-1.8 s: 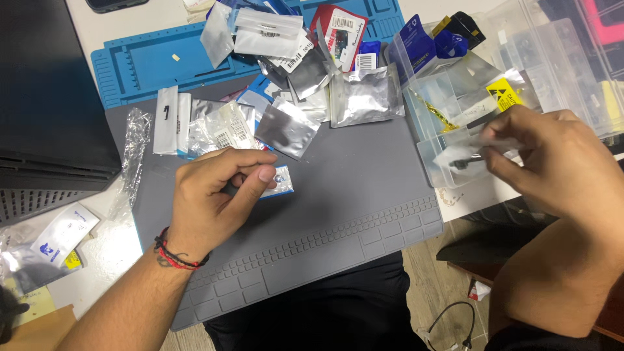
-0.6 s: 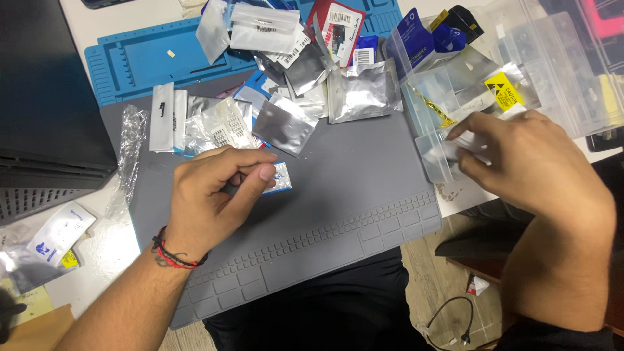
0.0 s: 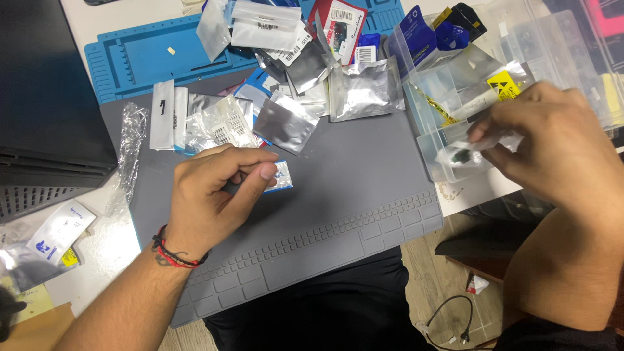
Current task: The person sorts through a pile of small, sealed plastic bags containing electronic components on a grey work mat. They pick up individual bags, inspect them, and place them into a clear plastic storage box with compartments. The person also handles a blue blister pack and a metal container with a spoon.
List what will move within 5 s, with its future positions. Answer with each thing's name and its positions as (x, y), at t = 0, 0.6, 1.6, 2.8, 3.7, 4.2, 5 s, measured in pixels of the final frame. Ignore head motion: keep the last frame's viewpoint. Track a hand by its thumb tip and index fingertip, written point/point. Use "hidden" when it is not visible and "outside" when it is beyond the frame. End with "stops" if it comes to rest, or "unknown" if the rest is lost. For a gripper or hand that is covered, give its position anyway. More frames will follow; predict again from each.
white bag with small green component: (476, 151) (463, 147) (467, 150) (456, 144) (465, 148) stops
anti-static bag with yellow caution label and barcode: (285, 123) (285, 123) (285, 123) (285, 123) (285, 123) (285, 123) (272, 153)
left hand: (270, 166)/(275, 160) (269, 166)/(274, 167) (270, 167)/(272, 170) (271, 168)/(269, 174) (270, 168)/(270, 173) (269, 168)/(270, 172) (239, 145)/(214, 125)
right hand: (480, 148)/(478, 143) (480, 145)/(462, 141) (452, 153)/(453, 107) (446, 153)/(455, 121) (466, 136)/(469, 88) (436, 137)/(449, 89) (286, 147)/(295, 156)

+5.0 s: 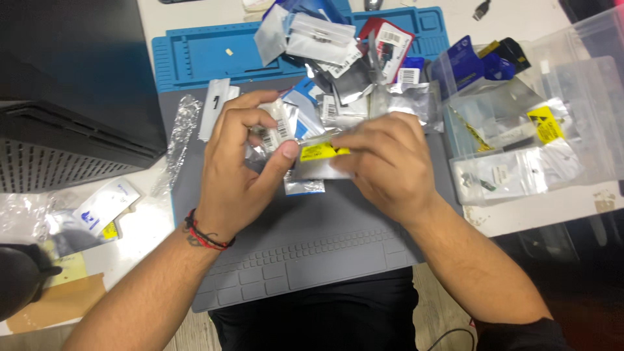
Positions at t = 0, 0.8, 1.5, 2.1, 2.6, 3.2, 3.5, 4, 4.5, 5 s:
anti-static bag with yellow caution label and barcode: (322, 156) (310, 127) (341, 128) (345, 134) stops
left hand: (294, 145)/(274, 124) (296, 149)/(272, 120) (306, 159)/(308, 163) (310, 166)/(312, 186) stops
right hand: (336, 153)/(342, 162) (334, 167)/(342, 127) (379, 119)/(397, 86) (385, 113)/(399, 86) stops

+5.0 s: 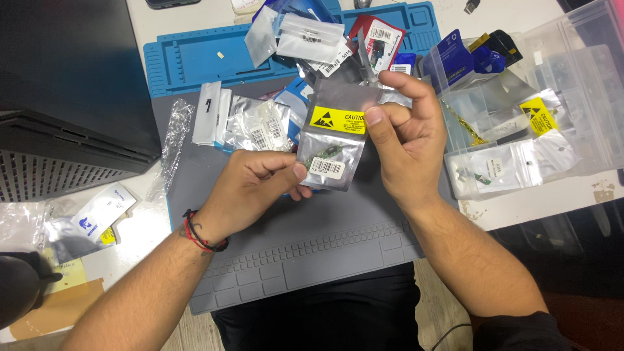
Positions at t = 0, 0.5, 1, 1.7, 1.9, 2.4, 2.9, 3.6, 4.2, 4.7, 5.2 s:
anti-static bag with yellow caution label and barcode: (334, 136) (334, 136) (329, 142) (316, 143) (319, 133) outside (501, 112) (622, 106) (549, 122) (539, 125) (536, 122)
left hand: (305, 170)/(307, 188) (305, 170)/(306, 190) (301, 165)/(315, 155) (291, 160)/(315, 157) (300, 178)/(322, 151) (309, 176)/(328, 168) (311, 175)/(325, 167) (314, 175)/(326, 168) (314, 172)/(324, 165) (315, 173)/(326, 167) (316, 174)/(327, 170)
right hand: (372, 110)/(385, 80) (370, 111)/(381, 71) (366, 116)/(375, 77) (328, 157)/(335, 138) (332, 144)/(340, 111) outside (534, 127)/(542, 125) outside (573, 127)/(582, 123) (564, 136)/(567, 139) (546, 122)/(559, 103)

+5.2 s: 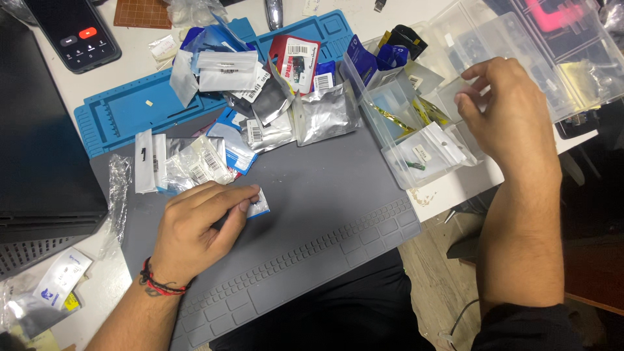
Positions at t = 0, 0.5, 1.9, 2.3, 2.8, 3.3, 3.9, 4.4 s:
anti-static bag with yellow caution label and barcode: (456, 98) (458, 97) (436, 101) stops
white bag with barcode and yellow note: (281, 81) (281, 81) (271, 90) (266, 98) (224, 158) (218, 160) (210, 163) (216, 167)
small silver bag with yellow sticker: (270, 101) (270, 101) (259, 102) (242, 105) (192, 185) (180, 187) (173, 190) (173, 187)
left hand: (244, 199)/(255, 193) (244, 201)/(255, 195) (218, 186)/(231, 178) (216, 189)/(226, 177) (210, 176)/(188, 147) (194, 169)/(183, 151) (184, 168)/(184, 169) (184, 169)/(176, 161)
right hand: (462, 98)/(468, 78) (458, 93)/(465, 78) (272, 146)/(266, 112) (278, 88)/(279, 86) (251, 141)/(250, 138) (235, 162)/(239, 126) (230, 177)/(221, 148) (242, 162)/(233, 168)

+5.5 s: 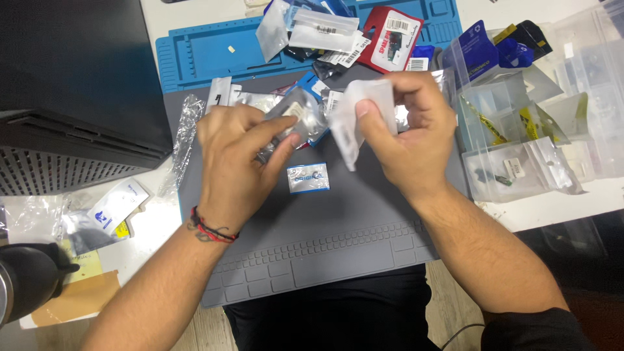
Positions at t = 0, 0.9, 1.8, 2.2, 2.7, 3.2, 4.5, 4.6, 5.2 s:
white bag with barcode and yellow note: (361, 117) (338, 135) (339, 136) (339, 135) (339, 135) (329, 135) (309, 127) (310, 131) (293, 131)
small silver bag with yellow sticker: (295, 119) (293, 121) (294, 124) (294, 125) (295, 128) (305, 147) (327, 172) stops
left hand: (297, 136)/(292, 122) (313, 162)/(319, 167) (317, 169)/(318, 169) (317, 169)/(318, 168) (317, 169)/(320, 165) (309, 154)/(308, 152) (281, 133)/(274, 125) (284, 136)/(274, 131) (293, 160)/(281, 132)
right hand: (368, 103)/(381, 91) (345, 119)/(369, 95) (344, 118)/(369, 92) (344, 117)/(369, 92) (345, 118)/(369, 93) (344, 121)/(363, 104) (362, 113)/(346, 113) (343, 144)/(335, 120) (305, 150)/(301, 139)

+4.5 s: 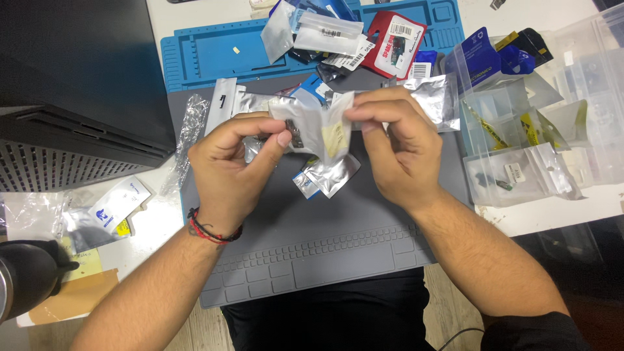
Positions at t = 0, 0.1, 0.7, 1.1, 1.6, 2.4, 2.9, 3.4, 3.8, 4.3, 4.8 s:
white bag with barcode and yellow note: (314, 128) (315, 132) (299, 132) (321, 144) outside (583, 82) (553, 84) (564, 79) stops
small silver bag with yellow sticker: (332, 174) (332, 174) (332, 174) (332, 174) (332, 174) (332, 174) (332, 174) (332, 174) (332, 174) (321, 178) (299, 160)
small silver bag with barcode label: hidden hidden (360, 106) (360, 106) (360, 106) (360, 106) (360, 106) (360, 106) (360, 106) (348, 104) (347, 97)
left hand: (287, 134)/(280, 126) (289, 136)/(280, 131) (298, 160)/(287, 132) (298, 150)/(288, 145) (288, 149)/(299, 163) (268, 139)/(284, 152) (269, 136)/(285, 152) (263, 143)/(281, 125) (258, 145)/(271, 114) (336, 205)/(320, 150) (283, 138)/(284, 144)
right hand: (368, 115)/(352, 115) (349, 145)/(342, 122) (311, 151)/(307, 140) (329, 152)/(335, 107) outside (601, 73)/(605, 63) (566, 77)/(566, 74) (497, 108)/(508, 68) (341, 115)/(320, 101) (321, 143)/(332, 89) (320, 127)/(316, 109)

